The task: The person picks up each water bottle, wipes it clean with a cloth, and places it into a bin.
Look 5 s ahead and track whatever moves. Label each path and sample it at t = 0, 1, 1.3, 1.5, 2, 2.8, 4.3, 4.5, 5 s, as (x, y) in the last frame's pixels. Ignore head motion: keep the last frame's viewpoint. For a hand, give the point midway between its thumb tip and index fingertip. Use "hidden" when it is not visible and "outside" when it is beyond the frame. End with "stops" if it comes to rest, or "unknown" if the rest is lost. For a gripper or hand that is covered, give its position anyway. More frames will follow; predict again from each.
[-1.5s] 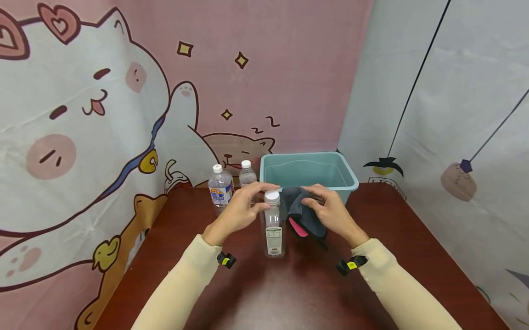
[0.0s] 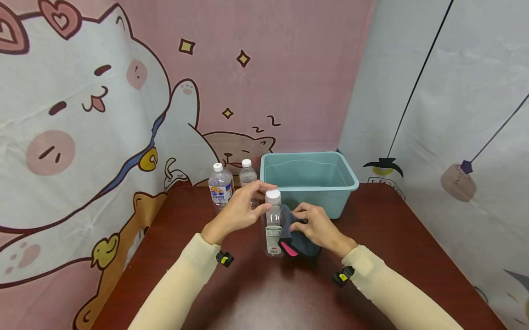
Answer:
dark grey and pink cloth: (297, 235) (303, 255) (303, 252) (302, 246) (297, 228) (292, 224) (303, 258) (304, 258) (303, 247)
right hand: (294, 222) (292, 241) (293, 236) (293, 230) (291, 211) (286, 207) (295, 247) (292, 243) (293, 229)

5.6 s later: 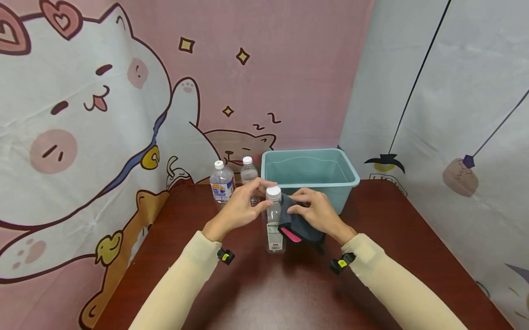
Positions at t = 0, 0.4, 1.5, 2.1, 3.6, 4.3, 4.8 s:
dark grey and pink cloth: (298, 223) (291, 219) (296, 224) (300, 242) (293, 220) (304, 215) (306, 210)
right hand: (292, 205) (287, 199) (292, 207) (294, 227) (288, 203) (301, 201) (306, 196)

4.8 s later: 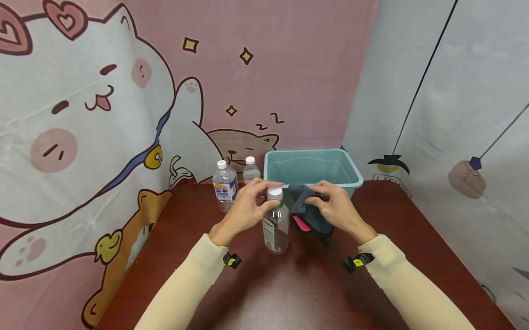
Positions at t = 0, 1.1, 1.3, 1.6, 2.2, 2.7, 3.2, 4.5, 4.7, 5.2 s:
dark grey and pink cloth: (309, 211) (288, 217) (291, 222) (296, 226) (301, 249) (301, 250) (295, 241) (287, 224) (290, 226) (293, 238)
right hand: (309, 197) (285, 200) (286, 205) (292, 211) (293, 233) (293, 234) (293, 220) (286, 205) (289, 208) (292, 223)

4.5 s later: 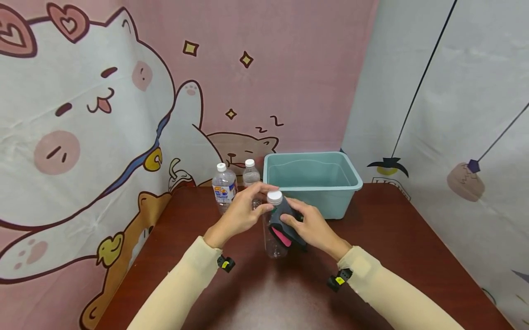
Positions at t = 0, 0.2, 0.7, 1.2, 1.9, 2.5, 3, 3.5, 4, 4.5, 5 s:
dark grey and pink cloth: (287, 226) (290, 229) (292, 240) (299, 253) (300, 250) (295, 231) (286, 220) (289, 222) (296, 228) (299, 231) (305, 256)
right hand: (286, 207) (288, 210) (292, 225) (292, 238) (292, 231) (292, 212) (287, 199) (286, 204) (290, 209) (295, 216) (296, 245)

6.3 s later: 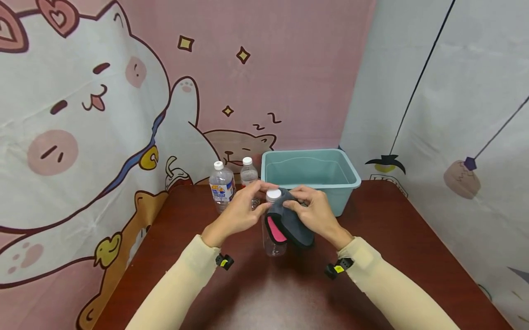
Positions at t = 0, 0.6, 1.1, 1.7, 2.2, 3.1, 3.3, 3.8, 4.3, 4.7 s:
clear bottle with white and green label: (274, 225) (276, 225) (273, 210) (267, 147) (283, 144) (279, 155) (279, 155) (280, 159) (279, 165) (277, 163)
dark grey and pink cloth: (288, 221) (292, 221) (305, 220) (318, 221) (323, 221) (325, 223) (326, 223) (330, 225) stops
left hand: (280, 197) (283, 198) (274, 178) (265, 115) (287, 119) (287, 131) (287, 132) (287, 137) (283, 147) (281, 145)
right hand: (288, 201) (292, 201) (309, 202) (323, 204) (326, 205) (328, 207) (330, 207) (334, 208) stops

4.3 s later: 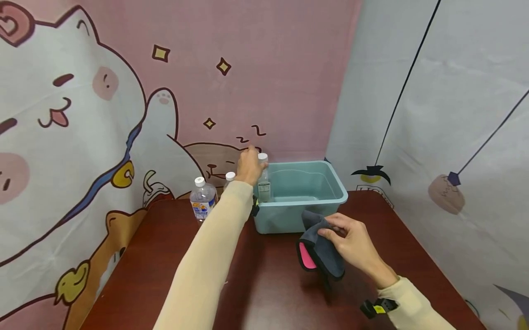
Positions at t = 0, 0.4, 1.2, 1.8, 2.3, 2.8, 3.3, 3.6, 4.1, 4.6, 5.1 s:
dark grey and pink cloth: (320, 246) (318, 247) (316, 249) (311, 250) (303, 248) (293, 245) (279, 246) (275, 250) (271, 251) (282, 251) (289, 264)
small clear bottle with red and white label: (230, 181) (230, 181) (234, 201) (231, 207) (237, 226) (253, 245) (259, 253) stops
left hand: (268, 159) (266, 157) (244, 174) (237, 180) (242, 198) (260, 216) (270, 226) stops
right hand: (323, 228) (322, 229) (321, 230) (315, 232) (307, 231) (297, 227) (281, 224) (280, 227) (274, 228) (278, 230) (282, 244)

